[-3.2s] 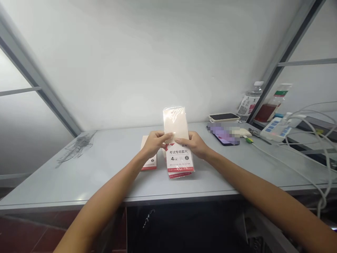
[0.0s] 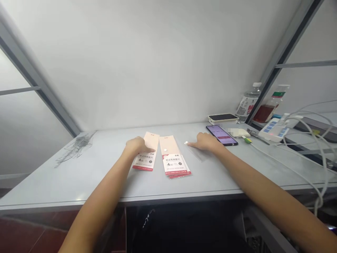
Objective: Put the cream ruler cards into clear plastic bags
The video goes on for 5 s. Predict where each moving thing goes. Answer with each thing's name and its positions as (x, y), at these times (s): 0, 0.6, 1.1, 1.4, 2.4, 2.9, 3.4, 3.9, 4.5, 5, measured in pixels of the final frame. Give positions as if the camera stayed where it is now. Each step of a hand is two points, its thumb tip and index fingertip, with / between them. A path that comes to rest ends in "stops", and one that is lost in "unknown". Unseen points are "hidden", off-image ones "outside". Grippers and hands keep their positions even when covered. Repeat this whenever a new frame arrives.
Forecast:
cream ruler card with red label: (147, 151) (159, 128) (166, 127) (165, 126) (163, 124) (155, 124) (149, 118) (163, 115) (152, 112) (147, 104)
clear plastic bag with snap: (196, 150) (186, 131) (176, 134) (180, 136) (180, 133) (179, 136) (181, 131) (187, 129) (184, 129) (183, 128)
left hand: (155, 152)/(145, 145) (163, 126)/(162, 124) (168, 128)/(165, 125) (165, 128)/(161, 126) (165, 127)/(160, 125) (158, 122)/(151, 127) (153, 119)/(148, 120) (170, 130)/(169, 127) (161, 124)/(163, 124) (160, 123)/(163, 122)
right hand: (188, 144)/(198, 141) (185, 130)/(185, 128) (174, 139)/(171, 133) (177, 132)/(176, 129) (174, 138)/(174, 137) (175, 139)/(174, 136) (174, 135)/(174, 133) (176, 131)/(177, 129) stops

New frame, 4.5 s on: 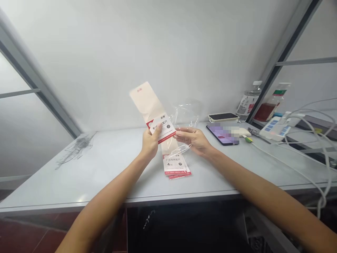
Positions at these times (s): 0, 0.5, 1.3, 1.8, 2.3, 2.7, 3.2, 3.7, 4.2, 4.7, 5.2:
cream ruler card with red label: (153, 113) (147, 105) (173, 126) (175, 133) (168, 142) (170, 143) (171, 146) (172, 149) (173, 149) (174, 151) (174, 154)
clear plastic bag with snap: (185, 130) (184, 129) (190, 127) (190, 129) (184, 139) (183, 141) (184, 142) (182, 146) (185, 146) (187, 146) (187, 148)
left hand: (162, 125)/(164, 125) (161, 124)/(164, 123) (177, 139)/(178, 146) (173, 135)/(176, 141) (166, 128)/(167, 132) (169, 130)/(169, 132) (168, 131)/(167, 132) (170, 132)/(169, 129) (167, 129)/(169, 131) (167, 130)/(170, 132) (167, 132)/(168, 135)
right hand: (178, 133)/(177, 130) (178, 132)/(177, 130) (181, 128)/(182, 127) (181, 129)/(182, 129) (177, 133)/(175, 128) (177, 135)/(175, 128) (177, 138)/(173, 131) (176, 139)/(172, 136) (180, 131)/(176, 129) (179, 131)/(179, 122) (181, 130)/(181, 120)

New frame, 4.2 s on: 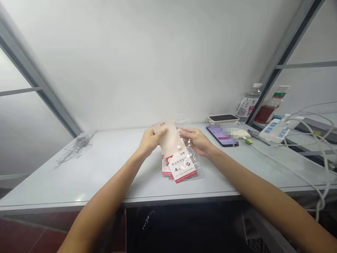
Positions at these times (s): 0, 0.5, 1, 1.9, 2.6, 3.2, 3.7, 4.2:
cream ruler card with red label: (173, 150) (174, 151) (174, 154) (173, 157) (176, 141) (178, 138) (181, 136) (180, 136)
clear plastic bag with snap: (185, 146) (187, 146) (187, 148) (187, 153) (182, 142) (181, 137) stops
left hand: (167, 129)/(169, 131) (168, 130)/(170, 133) (167, 133)/(169, 136) (171, 135)/(168, 134) (174, 136)/(172, 141) (171, 134)/(163, 142) (171, 132)/(171, 142) (174, 134)/(169, 129)
right hand: (180, 131)/(176, 130) (179, 131)/(179, 123) (181, 131)/(182, 121) (178, 137)/(174, 129) (183, 127)/(180, 126) (177, 135)/(178, 131) (176, 135)/(179, 129) (177, 136)/(180, 126)

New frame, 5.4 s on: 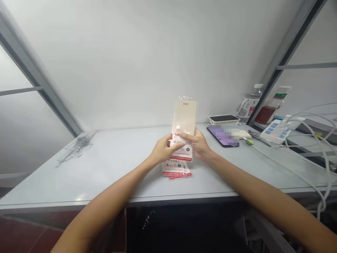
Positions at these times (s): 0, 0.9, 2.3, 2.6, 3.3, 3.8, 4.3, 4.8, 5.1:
cream ruler card with red label: (184, 130) (180, 137) (181, 142) (182, 143) (181, 142) (173, 148) (173, 154) stops
clear plastic bag with snap: (184, 129) (180, 136) (181, 142) (182, 143) (181, 141) (173, 148) (173, 154) stops
left hand: (183, 143)/(180, 142) (176, 133)/(176, 140) (177, 140)/(175, 148) (177, 139)/(175, 147) (179, 138)/(176, 146) (170, 143)/(163, 152) (166, 144)/(156, 152) (174, 147)/(161, 154) (171, 143)/(160, 151)
right hand: (180, 133)/(180, 127) (180, 139)/(178, 139) (181, 144)/(175, 143) (181, 144)/(176, 143) (180, 143)/(176, 143) (176, 145)/(176, 146) (180, 145)/(183, 146) (179, 144)/(184, 149) (179, 142)/(183, 146)

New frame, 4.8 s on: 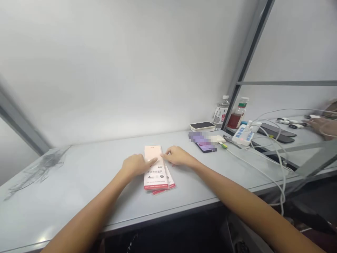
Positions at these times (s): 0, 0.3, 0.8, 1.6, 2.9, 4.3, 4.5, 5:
cream ruler card with red label: (155, 167) (154, 167) (154, 167) (154, 167) (154, 167) (154, 167) (154, 167) (151, 157)
clear plastic bag with snap: (155, 167) (154, 167) (154, 167) (154, 167) (154, 167) (154, 167) (154, 167) (151, 157)
left hand: (156, 159)/(143, 168) (153, 156)/(142, 165) (144, 145)/(137, 156) (118, 146)/(115, 157) (141, 140)/(136, 149) (146, 141)/(142, 146) (146, 141)/(143, 146) (141, 135)/(139, 141)
right hand: (161, 155)/(167, 161) (162, 153)/(165, 157) (167, 141)/(173, 149) (170, 145)/(172, 152) (169, 134)/(170, 141) (161, 132)/(164, 138) stops

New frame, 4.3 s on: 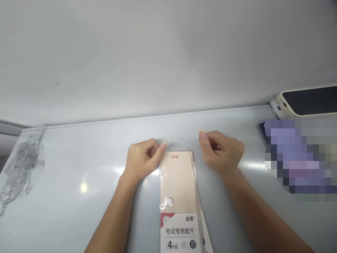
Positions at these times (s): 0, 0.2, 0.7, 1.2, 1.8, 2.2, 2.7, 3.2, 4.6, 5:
cream ruler card in clear bag: hidden hidden (185, 199) (185, 199) (185, 199) (185, 199) (185, 199) (185, 199) (185, 199) (172, 191)
cream ruler card with red label: (179, 204) (179, 204) (173, 195) (176, 195) (188, 186) (184, 183) (182, 195) (207, 245) (126, 192) (123, 208)
clear plastic bag with snap: (179, 202) (179, 202) (174, 193) (177, 186) (187, 178) (183, 176) (180, 182) (197, 205) (229, 162) (239, 173)
left hand: (163, 148)/(155, 159) (163, 147)/(157, 155) (151, 140)/(149, 150) (121, 147)/(130, 147) (175, 171)/(170, 178) (175, 177)/(170, 182) (175, 180)/(171, 185) (175, 193)/(169, 199) (130, 167)/(122, 177) (163, 203)/(156, 222)
right hand: (203, 135)/(208, 152) (204, 135)/(209, 152) (203, 138)/(202, 150) (174, 196)/(171, 182) (188, 172)/(186, 175) (184, 170)/(196, 181) (183, 176)/(198, 187) (199, 212)/(194, 209) (232, 156)/(248, 142) (202, 187)/(210, 184)

